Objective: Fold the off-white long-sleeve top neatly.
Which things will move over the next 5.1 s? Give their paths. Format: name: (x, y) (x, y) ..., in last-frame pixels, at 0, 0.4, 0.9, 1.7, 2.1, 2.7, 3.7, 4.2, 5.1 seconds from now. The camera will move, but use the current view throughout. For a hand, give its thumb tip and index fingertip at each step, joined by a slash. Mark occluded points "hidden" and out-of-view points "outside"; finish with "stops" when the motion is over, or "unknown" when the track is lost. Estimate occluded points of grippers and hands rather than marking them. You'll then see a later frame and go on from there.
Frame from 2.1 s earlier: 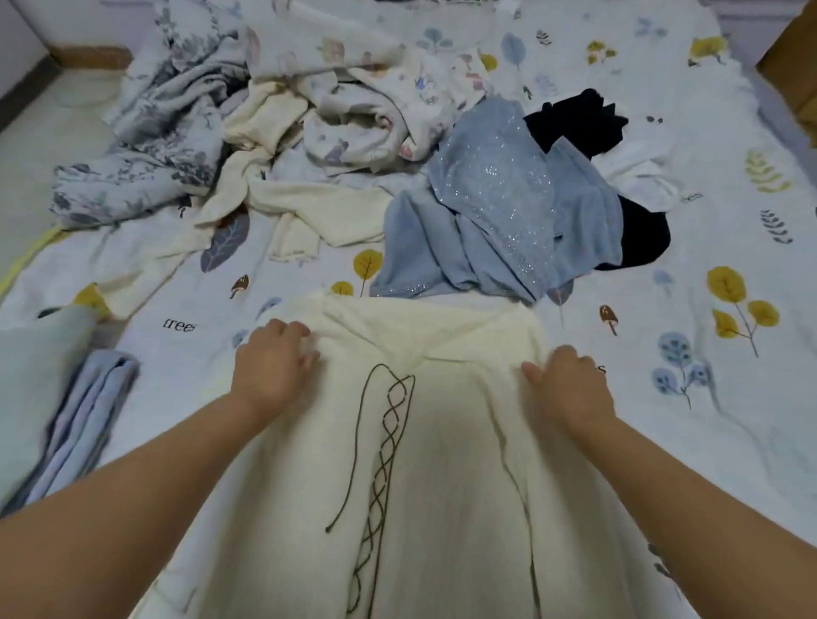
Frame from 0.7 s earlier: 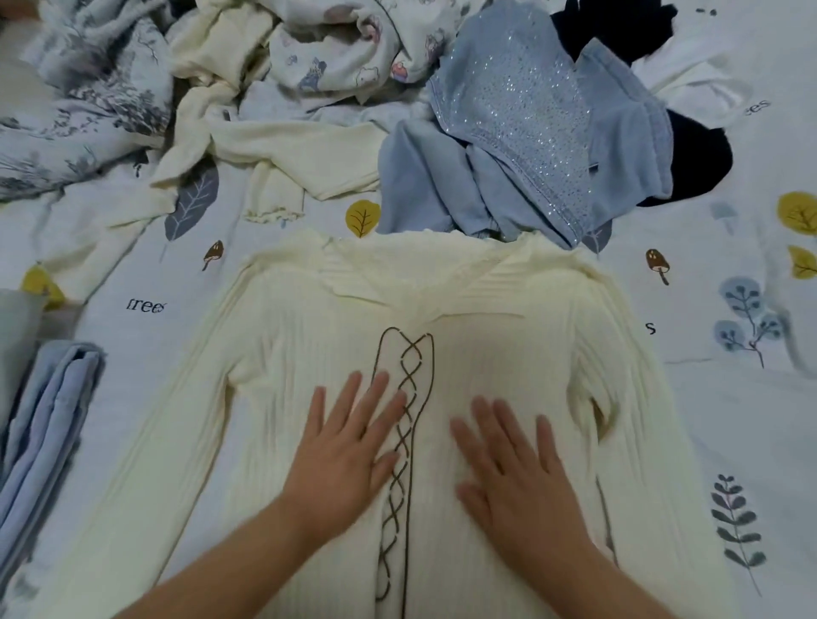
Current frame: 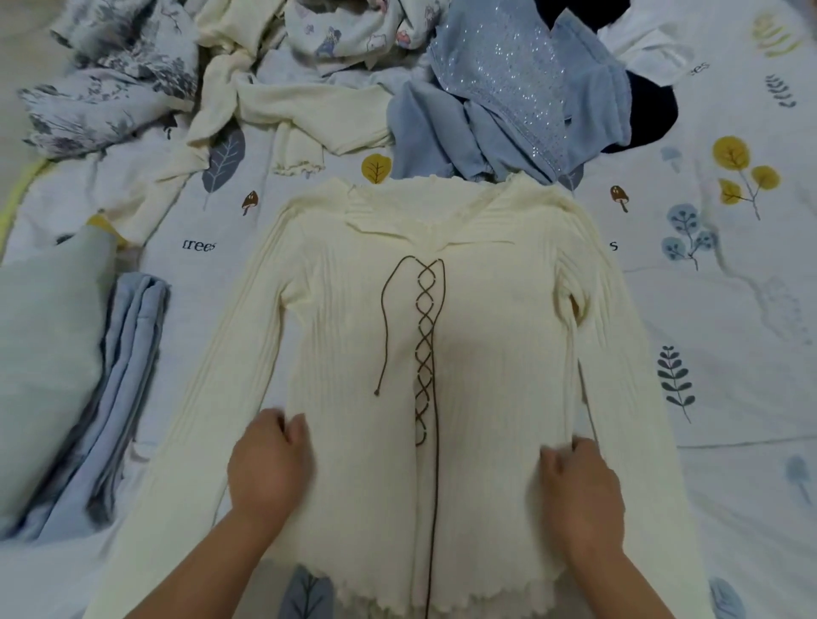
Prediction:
off-white lace-up long-sleeve top: (425, 389) (429, 396) (432, 392) (435, 393) (435, 391) (442, 389) (457, 361) (435, 356) (429, 359)
left hand: (292, 415)/(289, 443) (278, 429)/(267, 441) (427, 537)/(407, 519) (421, 463)/(427, 477) (389, 470)/(383, 424) (442, 368)/(445, 361) (514, 275)/(527, 283) (433, 371)/(447, 369) (337, 433)/(338, 429)
right hand: (548, 449)/(565, 447) (593, 456)/(611, 451) (442, 523)/(467, 493) (422, 552)/(431, 555) (429, 543)/(440, 470) (639, 399)/(665, 377) (590, 327)/(576, 314) (537, 235)/(528, 193) (571, 232)/(588, 211)

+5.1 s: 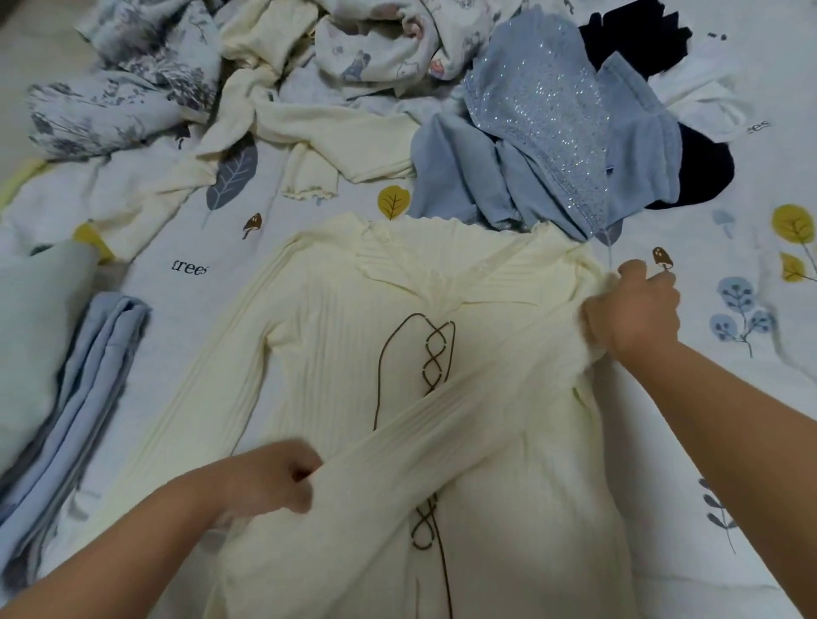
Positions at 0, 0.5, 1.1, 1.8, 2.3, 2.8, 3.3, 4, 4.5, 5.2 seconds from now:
off-white lace-up long-sleeve top: (428, 428) (429, 427) (431, 426) (431, 422) (431, 422) (426, 431) (448, 409) (433, 432) (430, 424) (430, 443)
left hand: (308, 512)/(310, 508) (312, 508)/(312, 503) (379, 450)/(366, 453) (377, 468)/(367, 418) (327, 443)/(333, 438) (197, 394)/(169, 406) (262, 306)/(284, 287) (289, 262)/(292, 273) (274, 263)/(276, 247) (363, 323)/(369, 282)
right hand: (605, 298)/(627, 275) (580, 341)/(574, 338) (614, 323)/(614, 293) (514, 331)/(555, 287) (486, 386)/(477, 367) (231, 419)/(245, 393) (307, 431)/(282, 409) (470, 450)/(427, 434) (528, 491)/(494, 473) (575, 514)/(585, 451)

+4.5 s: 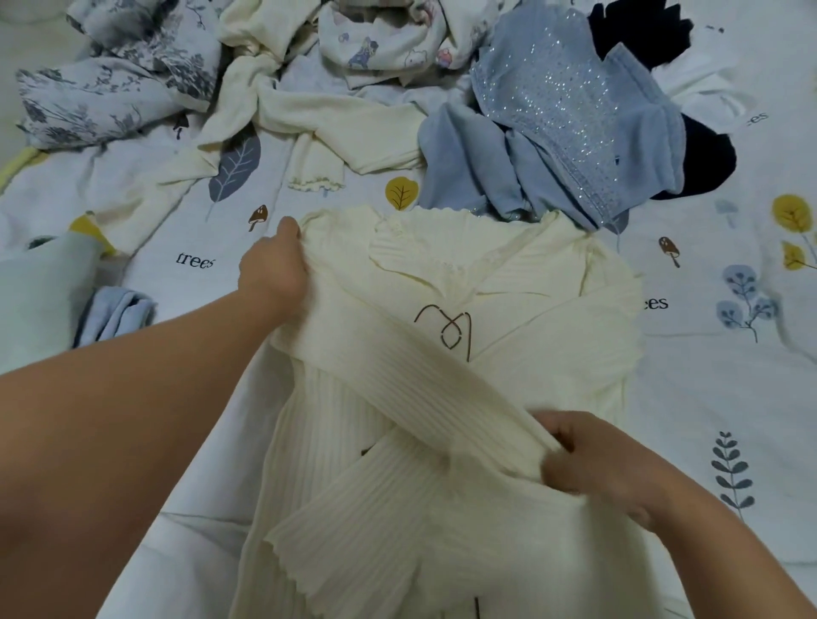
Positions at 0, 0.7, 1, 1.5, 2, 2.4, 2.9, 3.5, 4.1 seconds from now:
off-white lace-up long-sleeve top: (447, 415) (447, 433) (447, 433) (447, 433) (447, 433) (447, 431) (456, 358) (463, 323) (454, 330)
left hand: (283, 255)/(285, 239) (377, 315)/(382, 273) (430, 417)/(416, 352) (349, 509)/(346, 460) outside/(317, 577) (301, 588)/(327, 558) (324, 282)/(327, 282) (295, 224)/(301, 217) (402, 303)/(384, 252)
right hand: (551, 477)/(515, 461) (594, 499)/(603, 437) (503, 506)/(513, 457) (559, 589)/(558, 526) outside/(584, 593) outside (610, 332)/(606, 340) (640, 291)/(638, 285) (504, 310)/(533, 265)

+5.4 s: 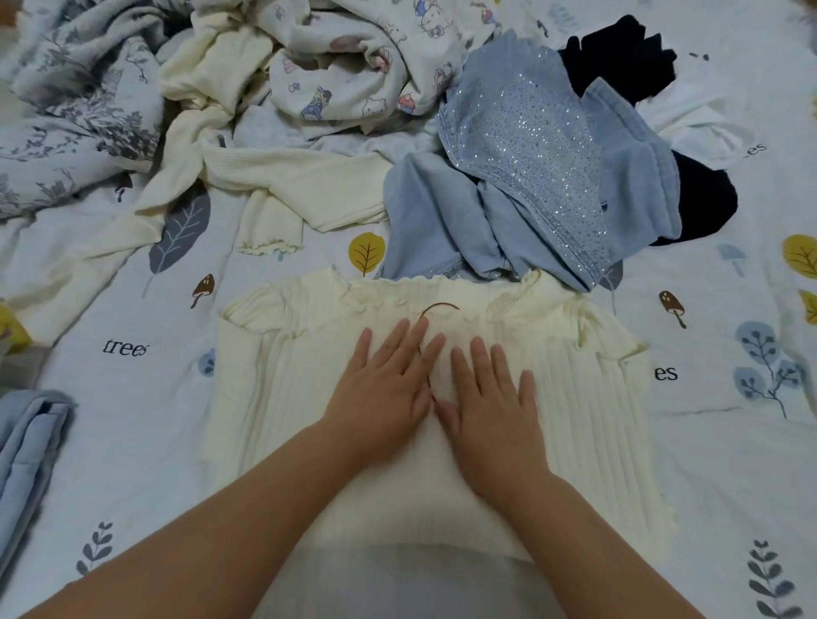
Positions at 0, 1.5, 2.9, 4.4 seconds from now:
off-white lace-up long-sleeve top: (434, 415) (418, 395) (323, 404) (319, 402)
left hand: (432, 375)/(440, 321) (590, 327)/(572, 326) (280, 340)/(271, 322) (242, 379)/(228, 394)
right hand: (441, 385)/(461, 334) (596, 515)/(617, 509) (195, 598)/(233, 548) (361, 402)/(408, 365)

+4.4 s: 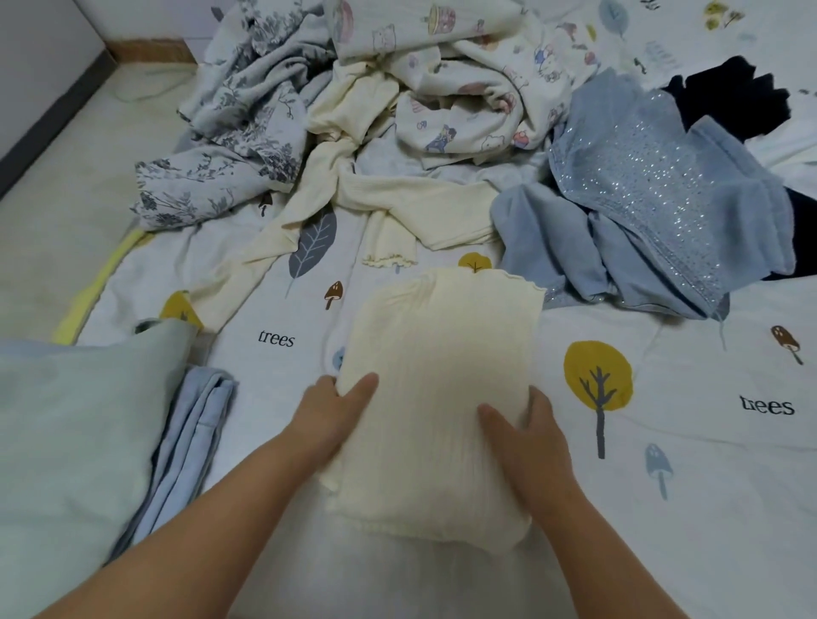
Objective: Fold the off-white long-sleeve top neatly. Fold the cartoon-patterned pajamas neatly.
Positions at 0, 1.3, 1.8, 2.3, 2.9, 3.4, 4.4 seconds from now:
off-white lace-up long-sleeve top: (434, 402) outside outside outside stops
left hand: (373, 374)/(352, 387) outside outside outside outside outside unknown
right hand: (479, 405)/(516, 376) outside outside outside/(30, 406) outside/(1, 473) outside unknown

